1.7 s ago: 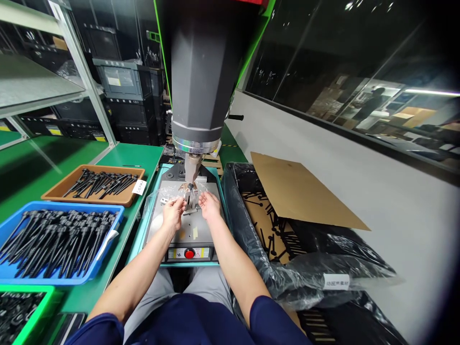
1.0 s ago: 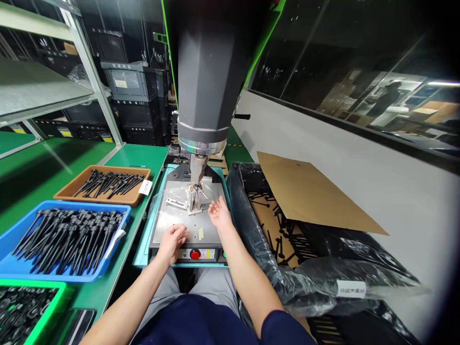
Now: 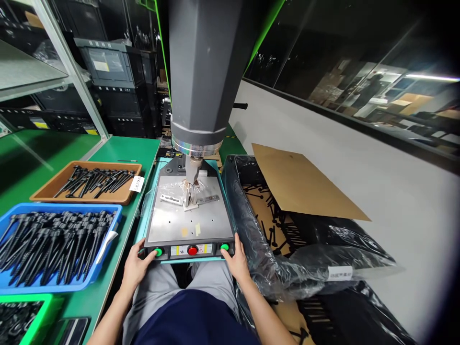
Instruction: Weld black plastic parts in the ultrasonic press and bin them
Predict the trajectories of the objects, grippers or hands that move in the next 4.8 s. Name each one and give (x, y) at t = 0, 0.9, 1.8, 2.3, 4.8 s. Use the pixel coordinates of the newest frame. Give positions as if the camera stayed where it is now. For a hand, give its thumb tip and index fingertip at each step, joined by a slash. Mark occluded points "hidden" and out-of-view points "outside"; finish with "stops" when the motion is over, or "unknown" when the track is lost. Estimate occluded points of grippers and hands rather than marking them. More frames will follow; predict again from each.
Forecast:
black plastic rod with head: (189, 195) (189, 195) (190, 188) (199, 201) hidden
left hand: (154, 249)/(145, 238) (182, 194)/(183, 195) (189, 188)/(183, 185) (192, 197)/(186, 193) outside
right hand: (225, 248)/(235, 233) (218, 231)/(218, 225) (191, 185)/(192, 180) (197, 201)/(201, 197) unknown

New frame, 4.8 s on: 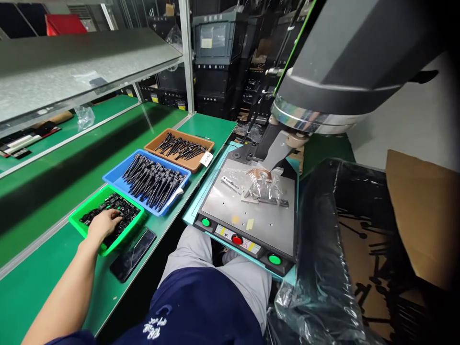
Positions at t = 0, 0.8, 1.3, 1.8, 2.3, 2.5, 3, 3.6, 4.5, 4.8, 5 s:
clear plastic film: (259, 182) (259, 182) (259, 182) (259, 182) (259, 182) (259, 182) (260, 181) (252, 174) stops
black plastic rod with head: hidden hidden (257, 267) (251, 251) (251, 242) (252, 236) (267, 232) (250, 194) (258, 182) stops
small black plastic cap: hidden (181, 193) (250, 257) (248, 241) (249, 237) (251, 229) (273, 213) (260, 181) hidden hidden hidden
left hand: (122, 217)/(119, 215) (176, 199)/(175, 192) (248, 263)/(250, 248) (243, 242)/(250, 235) (247, 239)/(255, 234) (248, 228)/(254, 222) (261, 190)/(260, 189) (246, 170)/(242, 171) (242, 172)/(240, 172) stops

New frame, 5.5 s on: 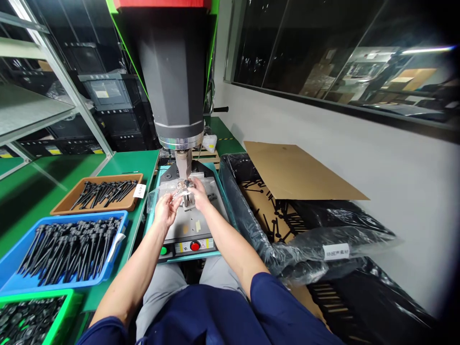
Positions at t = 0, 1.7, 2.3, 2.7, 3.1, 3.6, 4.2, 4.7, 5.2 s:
clear plastic film: (181, 190) (188, 191) (190, 188) (190, 190) stops
left hand: (172, 194)/(169, 196) (173, 192)/(169, 190) (175, 198)/(168, 185) (177, 199)/(169, 184) (179, 199)/(175, 186) (180, 202)/(175, 188) (178, 203)/(174, 190) (178, 207)/(176, 196) (177, 208)/(176, 200)

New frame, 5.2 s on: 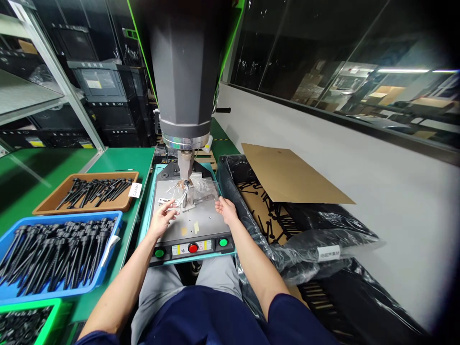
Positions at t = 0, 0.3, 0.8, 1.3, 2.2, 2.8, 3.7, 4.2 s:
clear plastic film: (193, 192) (193, 192) (193, 192) (193, 192) (189, 194) (184, 193) (182, 195) (187, 194)
black plastic rod with head: (187, 193) (187, 193) (187, 193) (187, 193) (187, 193) (185, 195) (188, 215) (186, 231)
left hand: (176, 210)/(175, 200) (162, 226)/(163, 224) (158, 250)/(149, 235) (157, 251)/(150, 236) (177, 205)/(173, 206) (182, 204)/(180, 199) (178, 208)/(175, 199) (170, 234)/(168, 229)
right hand: (219, 196)/(219, 200) (229, 210)/(230, 207) (225, 240)/(231, 225) (226, 243)/(232, 226) (226, 233)/(226, 229) (185, 199)/(186, 195) (190, 197)/(193, 199) (181, 240)/(187, 230)

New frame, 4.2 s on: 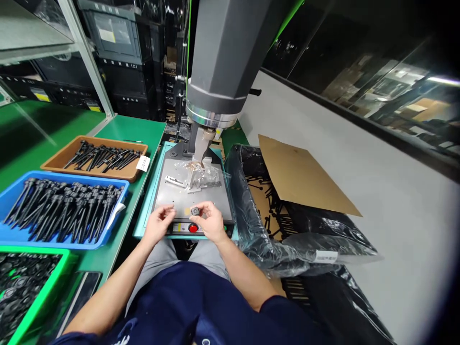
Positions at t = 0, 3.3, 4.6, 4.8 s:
small black plastic cap: hidden (171, 201) (186, 216) (193, 221)
left hand: (176, 211)/(173, 206) (169, 202)/(168, 199) (184, 216)/(185, 215) (193, 221)/(192, 221)
right hand: (188, 219)/(194, 210) (259, 280)/(252, 280) (188, 255)/(183, 250) (196, 233)/(189, 227)

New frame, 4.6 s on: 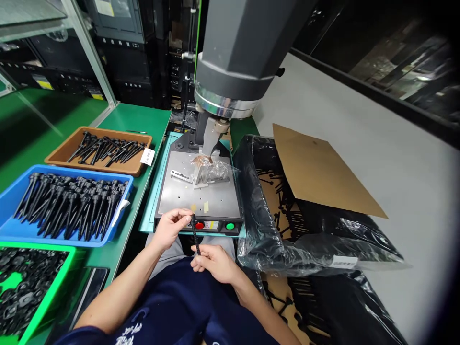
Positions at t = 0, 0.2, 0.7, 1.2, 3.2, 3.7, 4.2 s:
small black plastic cap: (193, 217) (200, 221) (212, 226) (201, 213) hidden hidden hidden
black plastic rod with head: (196, 241) (203, 237) (221, 248) (211, 235) (206, 172) stops
left hand: (190, 217)/(191, 215) (200, 222)/(199, 221) (184, 185)/(177, 175) (200, 181)/(196, 176) (203, 177)/(197, 167) (207, 176)/(196, 162) (204, 174)/(190, 159)
right hand: (194, 257)/(189, 250) (203, 234)/(195, 226) (217, 223)/(208, 224) (204, 210)/(198, 214) (209, 158)/(204, 158) unknown

